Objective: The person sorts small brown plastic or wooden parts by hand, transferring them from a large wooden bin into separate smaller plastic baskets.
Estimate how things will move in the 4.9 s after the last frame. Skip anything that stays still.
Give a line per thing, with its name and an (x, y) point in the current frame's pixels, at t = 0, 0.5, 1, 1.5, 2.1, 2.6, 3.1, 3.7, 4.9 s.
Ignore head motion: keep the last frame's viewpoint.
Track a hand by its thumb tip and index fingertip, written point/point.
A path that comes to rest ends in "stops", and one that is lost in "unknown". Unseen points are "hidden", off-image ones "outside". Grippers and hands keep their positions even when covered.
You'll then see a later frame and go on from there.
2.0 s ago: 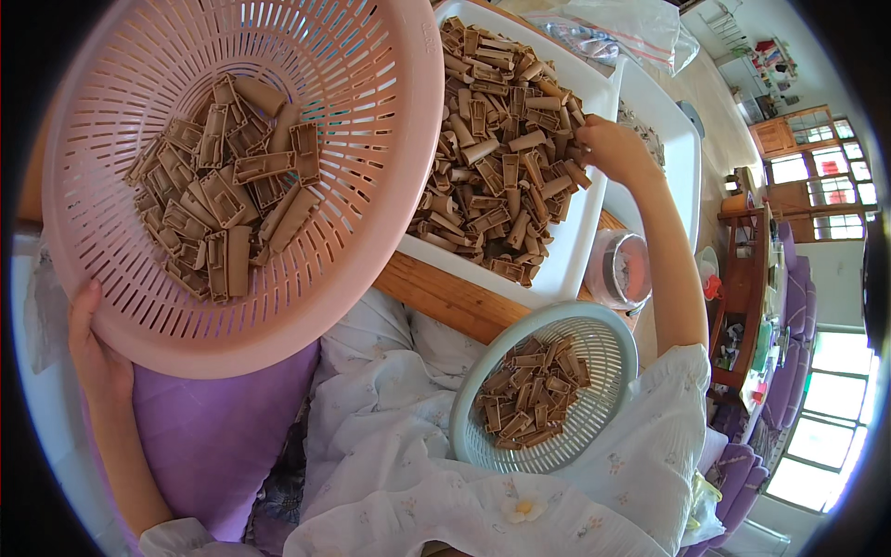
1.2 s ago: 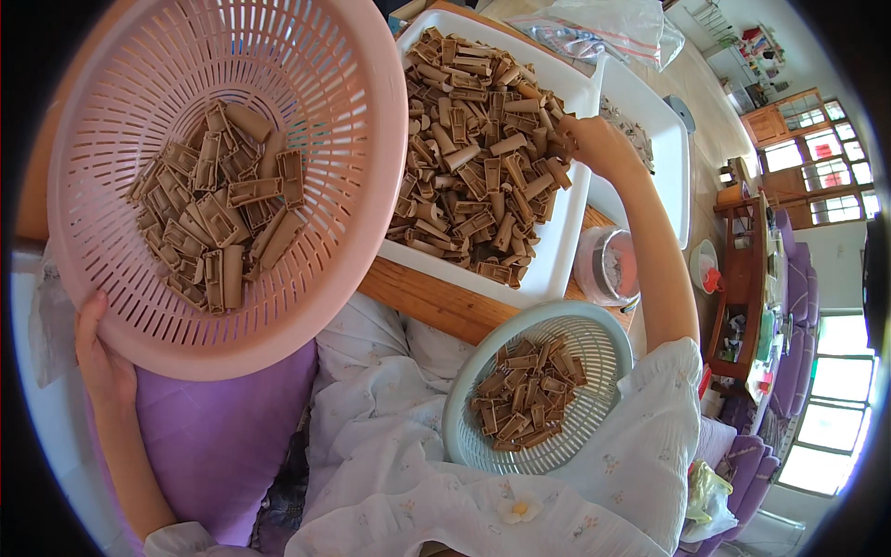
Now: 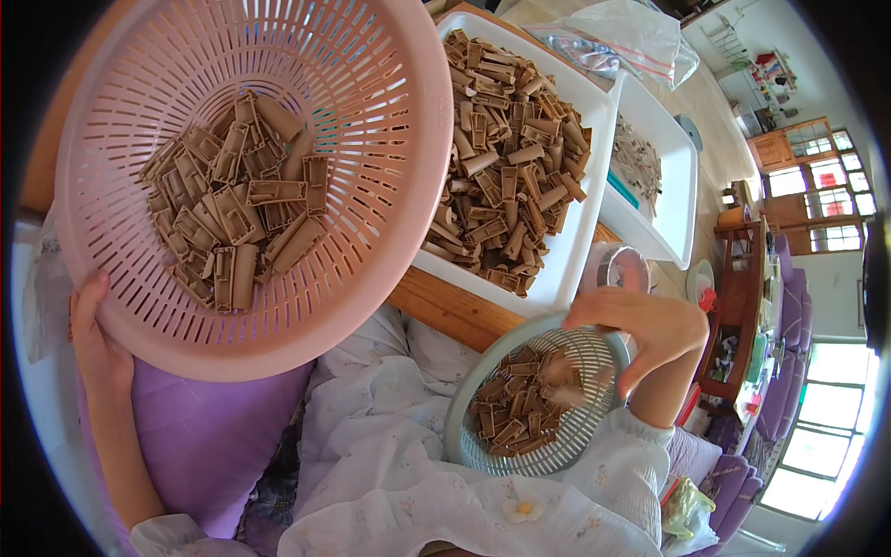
handful of brown plastic parts: hidden hidden hidden hidden (556, 201) (564, 214) (537, 215) (530, 212) (507, 146)
right hand: (622, 391)/(582, 326) (550, 111)/(565, 100) (482, 255)/(469, 207) (566, 229)/(560, 207) (554, 211)/(559, 189) (549, 210)/(555, 200) (541, 223)/(535, 199) (539, 225)/(531, 207) (502, 116)/(493, 133)

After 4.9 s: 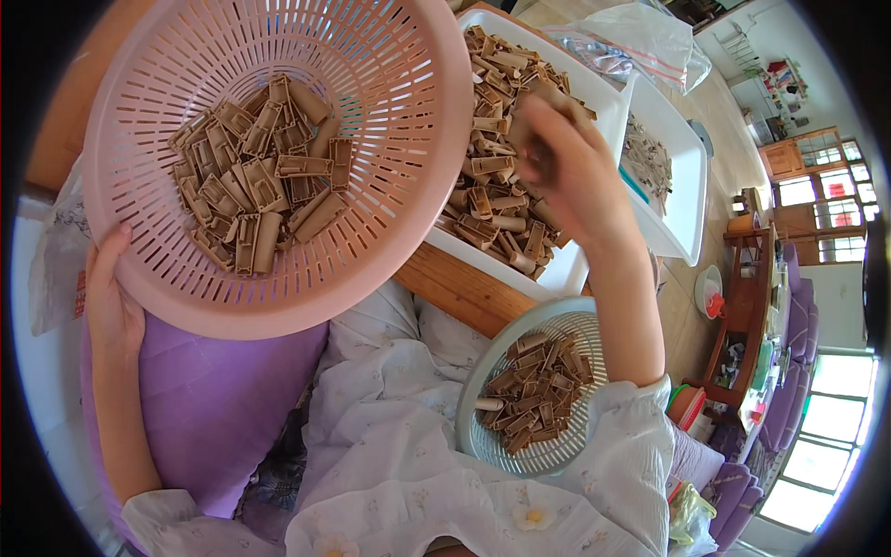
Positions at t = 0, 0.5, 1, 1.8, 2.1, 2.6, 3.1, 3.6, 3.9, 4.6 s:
handful of brown plastic parts: hidden hidden (502, 170) (368, 73) hidden hidden hidden hidden hidden hidden
handful of brown plastic parts: hidden hidden hidden hidden hidden (508, 188) (535, 166) (532, 210) (512, 233) (515, 124)
right hand: (533, 99)/(523, 116) (502, 72)/(532, 63) (514, 193)/(509, 171) (394, 36)/outside (530, 76)/(509, 56) (508, 195)/(514, 182) (552, 176)/(540, 156) (534, 218)/(525, 211) (522, 249)/(502, 247) (508, 130)/(510, 120)

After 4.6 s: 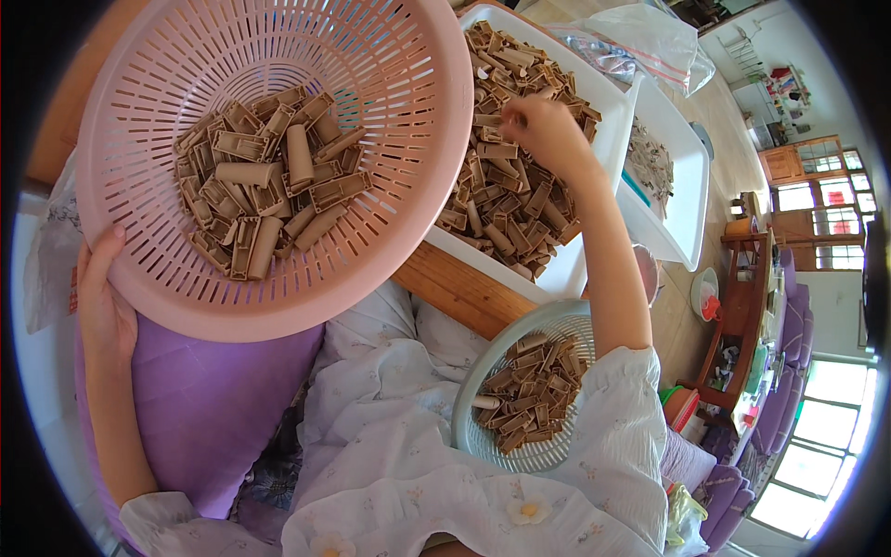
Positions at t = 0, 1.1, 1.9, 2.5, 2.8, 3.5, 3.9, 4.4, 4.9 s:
handful of brown plastic parts: (515, 123) (541, 141) (412, 27) hidden hidden hidden hidden hidden hidden
handful of brown plastic parts: hidden hidden hidden (526, 147) (523, 135) (526, 148) (545, 148) (533, 146) hidden
right hand: (508, 128)/(510, 118) (552, 152)/(545, 130) (411, 66)/(394, 33) (537, 161)/(529, 151) (534, 154)/(531, 145) (545, 162)/(538, 159) (557, 143)/(552, 140) (530, 159)/(531, 131) (495, 104)/outside

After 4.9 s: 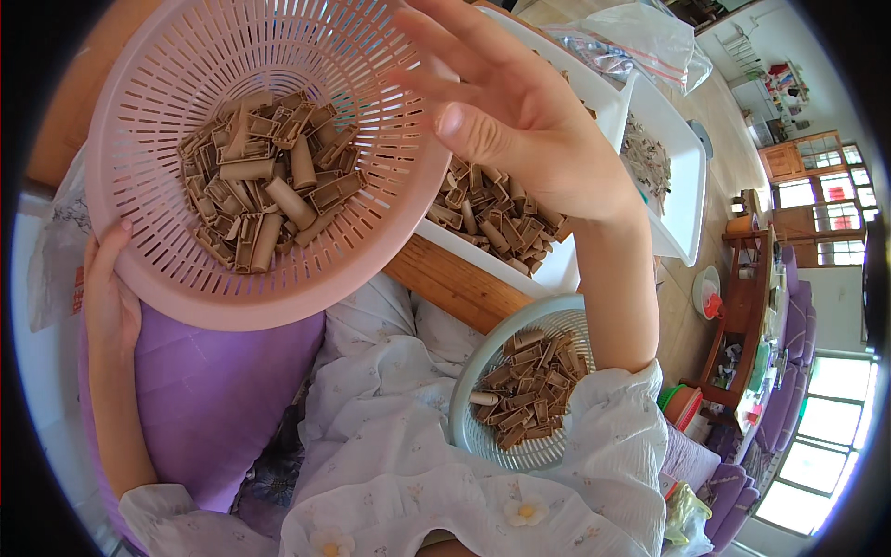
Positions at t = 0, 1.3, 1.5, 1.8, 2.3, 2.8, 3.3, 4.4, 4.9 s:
pink plastic basket: (276, 139) (682, 318) (682, 314) (684, 313) (685, 310) stops
handful of brown plastic parts: hidden (457, 164) (455, 159) (430, 113) (469, 89) (429, 78) (421, 58) (706, 135) hidden
left hand: (119, 217)/(127, 203) (444, 188)/(451, 168) (436, 193)/(448, 168) (432, 139)/(426, 127) (475, 117)/(468, 95) (421, 82)/(439, 71) (408, 70)/(413, 63) (707, 188)/(709, 140) (613, 141)/(613, 134)
right hand: (463, 93)/outside (650, 416)/(658, 393) (650, 411)/(657, 389) (648, 411)/(655, 391) (647, 408)/(656, 385) (647, 404)/(655, 380) (647, 404)/(655, 379) (644, 405)/(656, 382) (650, 400)/(655, 378)

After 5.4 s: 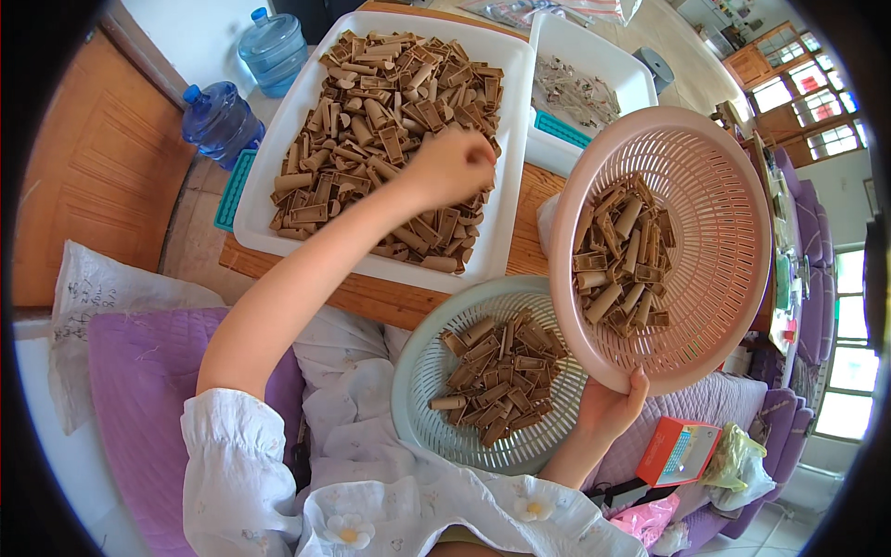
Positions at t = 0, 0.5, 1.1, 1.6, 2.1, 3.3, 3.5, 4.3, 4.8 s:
curved brown plastic part: hidden (440, 169) (527, 372) (504, 398) stops
handful of brown plastic parts: hidden hidden hidden hidden hidden (415, 162) (413, 122) (370, 108) (400, 151)
left hand: (487, 174)/(481, 164) (443, 182)/(435, 162) (554, 338)/(545, 313) (425, 220)/(428, 208) (391, 135)/(369, 114) (439, 179)/(429, 174) (425, 134)/(424, 138) (399, 113)/(385, 120) (415, 146)/(411, 165)

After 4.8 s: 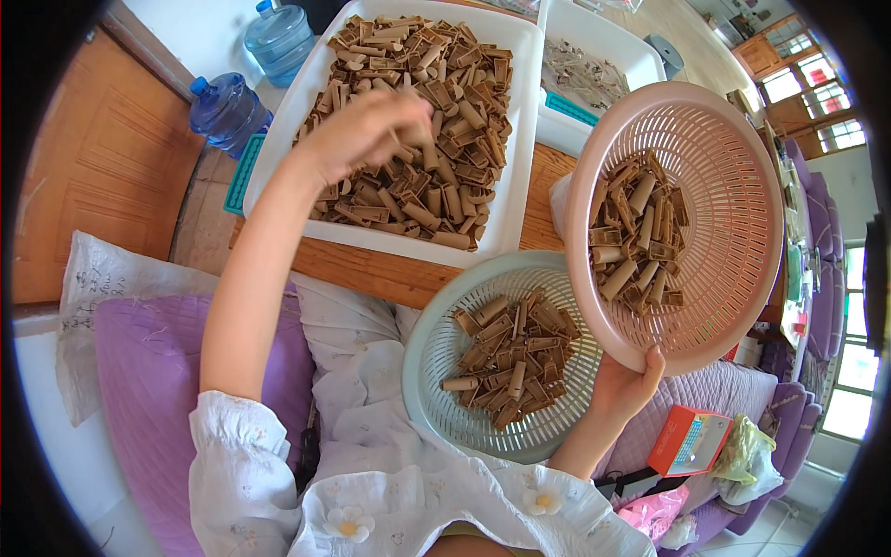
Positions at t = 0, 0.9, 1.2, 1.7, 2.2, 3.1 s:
handful of brown plastic parts: hidden (437, 61) (421, 59) (449, 80) (503, 311) hidden
left hand: (427, 119)/(423, 139) (441, 91)/(438, 83) (430, 47)/(433, 55) (450, 68)/(469, 64) (522, 165)/(546, 231) (490, 36)/(491, 33)

